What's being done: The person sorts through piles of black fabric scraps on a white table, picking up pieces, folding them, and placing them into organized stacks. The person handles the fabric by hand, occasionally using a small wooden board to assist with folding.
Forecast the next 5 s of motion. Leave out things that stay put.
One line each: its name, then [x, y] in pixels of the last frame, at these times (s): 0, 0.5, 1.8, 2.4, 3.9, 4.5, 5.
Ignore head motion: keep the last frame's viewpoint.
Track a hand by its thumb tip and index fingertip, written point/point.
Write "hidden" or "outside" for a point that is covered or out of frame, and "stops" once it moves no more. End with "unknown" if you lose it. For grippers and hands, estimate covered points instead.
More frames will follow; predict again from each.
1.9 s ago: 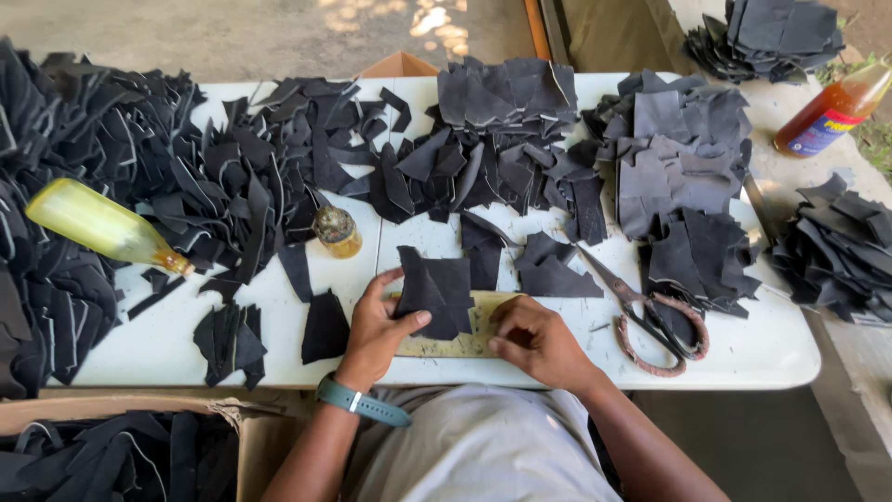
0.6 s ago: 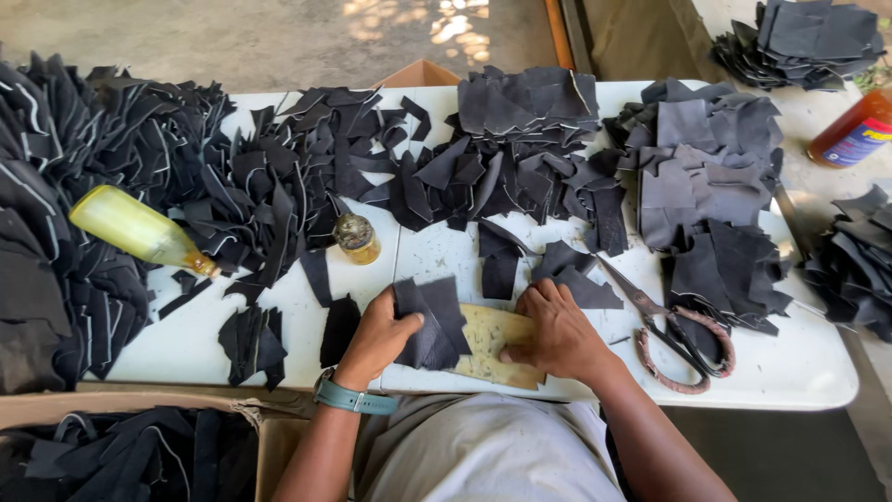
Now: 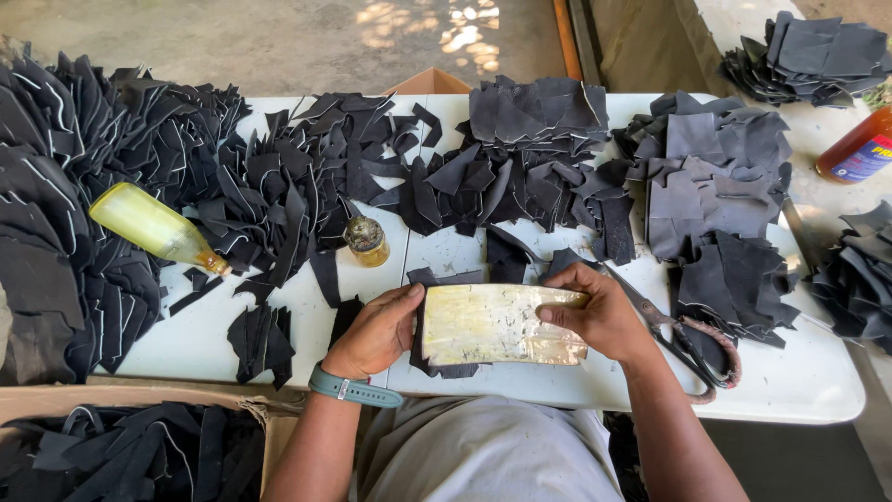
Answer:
small yellowish wooden board: [502, 325] [501, 331] [537, 337] [499, 361] stops
squarish black fabric patchwork: [435, 323] [418, 299] hidden hidden hidden hidden hidden
black fabric scrap with a hooked tip: [510, 247] [510, 247] [510, 247] [510, 247] [463, 300] [480, 288] [513, 400]
long tapered black fabric scrap: [599, 292] [599, 292] [626, 286] [578, 308] [523, 288] [536, 304] [552, 361]
left hand: [417, 291]/[439, 291] [414, 293]/[422, 276] [508, 351]/[501, 302] [498, 302]/[491, 280] [471, 316]/[475, 302] [474, 300]/[463, 282] [503, 399]/[526, 329]
right hand: [541, 311]/[546, 294] [533, 320]/[538, 299] [608, 302]/[613, 279] [565, 336]/[573, 321] [527, 295]/[515, 285] [518, 329]/[519, 315] [555, 390]/[540, 373]

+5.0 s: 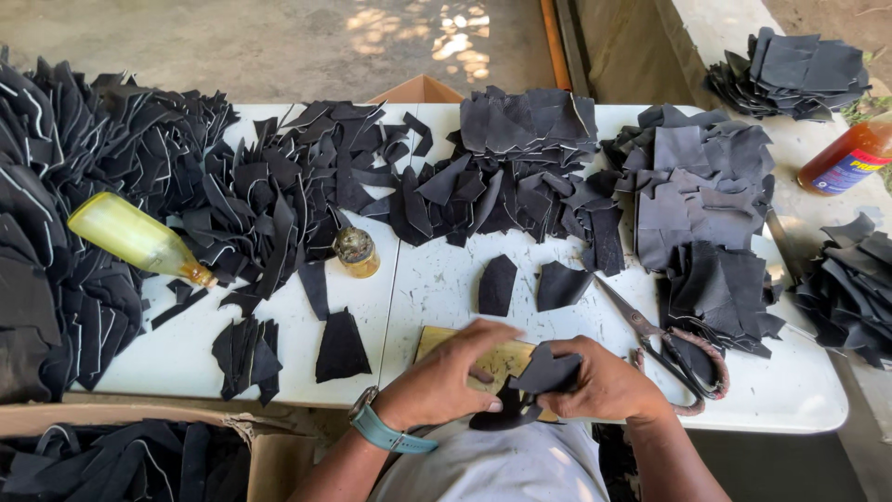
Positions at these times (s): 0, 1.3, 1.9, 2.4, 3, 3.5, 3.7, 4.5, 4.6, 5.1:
black fabric scrap with a hooked tip: [507, 410] [467, 336] [467, 335] [466, 334] [451, 319] [469, 312] [480, 319] [428, 290] [434, 291] [436, 288]
long tapered black fabric scrap: [546, 371] [524, 312] [506, 316] [512, 311] [496, 326] [505, 319] [497, 326] [586, 290] [585, 288] [631, 289]
left hand: [497, 410]/[519, 339] [464, 344]/[474, 312] [466, 346]/[471, 310] [462, 344]/[465, 311] [455, 334]/[458, 309] [477, 337]/[480, 316] [480, 339]/[482, 317] [427, 312]/[424, 288] stops
right hand: [548, 399]/[533, 382] [527, 320]/[519, 302] [508, 322]/[507, 309] [517, 313]/[512, 300] [482, 345]/[483, 320] [493, 335]/[502, 317] [495, 339]/[502, 324] [590, 300]/[587, 279] [590, 306]/[589, 277] [630, 294]/[631, 278]

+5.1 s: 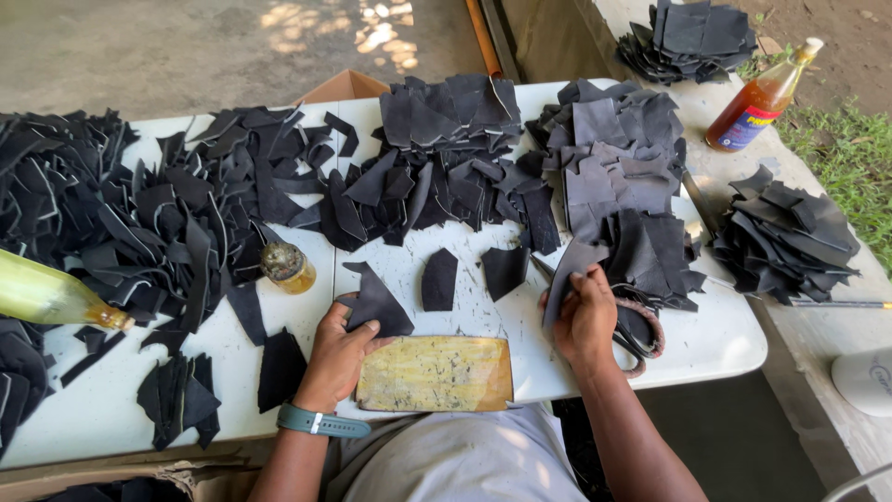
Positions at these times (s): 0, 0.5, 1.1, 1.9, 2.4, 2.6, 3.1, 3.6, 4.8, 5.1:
long tapered black fabric scrap: [570, 275] [501, 331] [482, 298] [513, 354] [527, 318] [493, 299] [473, 340] [465, 309] [445, 318] [438, 311]
trapezoid black fabric scrap: [505, 271] [505, 271] [505, 271] [517, 276] [465, 267] [428, 269] [422, 288] [413, 333] [405, 358] [371, 377]
left hand: [375, 320]/[373, 297] [390, 306]/[389, 286] [385, 322]/[382, 291] [512, 275]/[497, 240] [444, 277]/[451, 283] [432, 308]/[421, 295] [413, 329]/[411, 290] [416, 329]/[421, 310] [403, 337]/[407, 328] [371, 353]/[366, 347]
right hand: [570, 279]/[569, 264] [506, 323]/[499, 306] [500, 300]/[497, 279] [525, 348]/[513, 338] [537, 311]/[533, 302] [504, 302]/[494, 295] [456, 317]/[457, 321] [472, 317]/[469, 270] [451, 317]/[442, 303] [448, 306]/[445, 294]

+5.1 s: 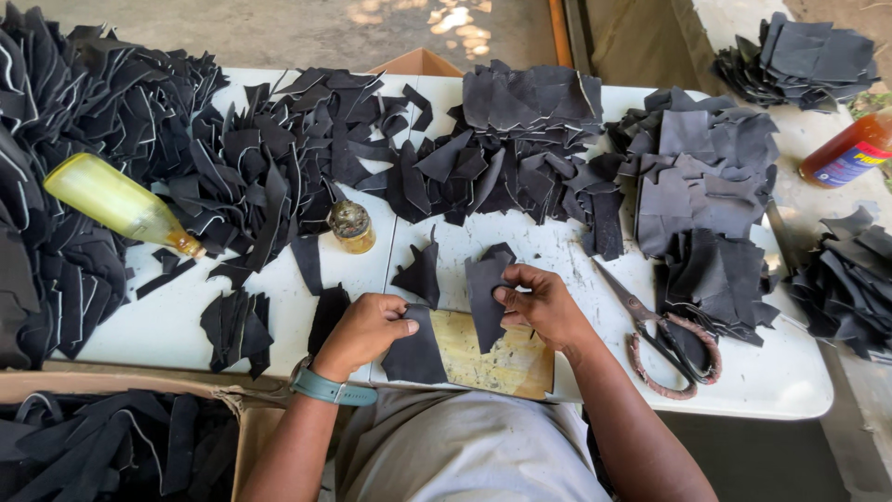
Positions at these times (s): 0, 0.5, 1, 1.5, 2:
small yellowish wooden board: [478, 354] [478, 354] [478, 354] [478, 354] [507, 305]
long tapered black fabric scrap: [486, 297] [453, 334] [473, 286] [543, 255] [540, 252]
trapezoid black fabric scrap: [414, 349] [409, 352] [410, 338] [418, 341] [405, 310]
left hand: [415, 325]/[410, 319] [405, 329]/[398, 314] [404, 318]/[400, 310] [419, 322]/[410, 308] [388, 275]/[383, 273]
right hand: [497, 293]/[494, 281] [460, 321]/[450, 306] [486, 276]/[482, 270] [532, 272]/[552, 234] [526, 299]/[532, 278]

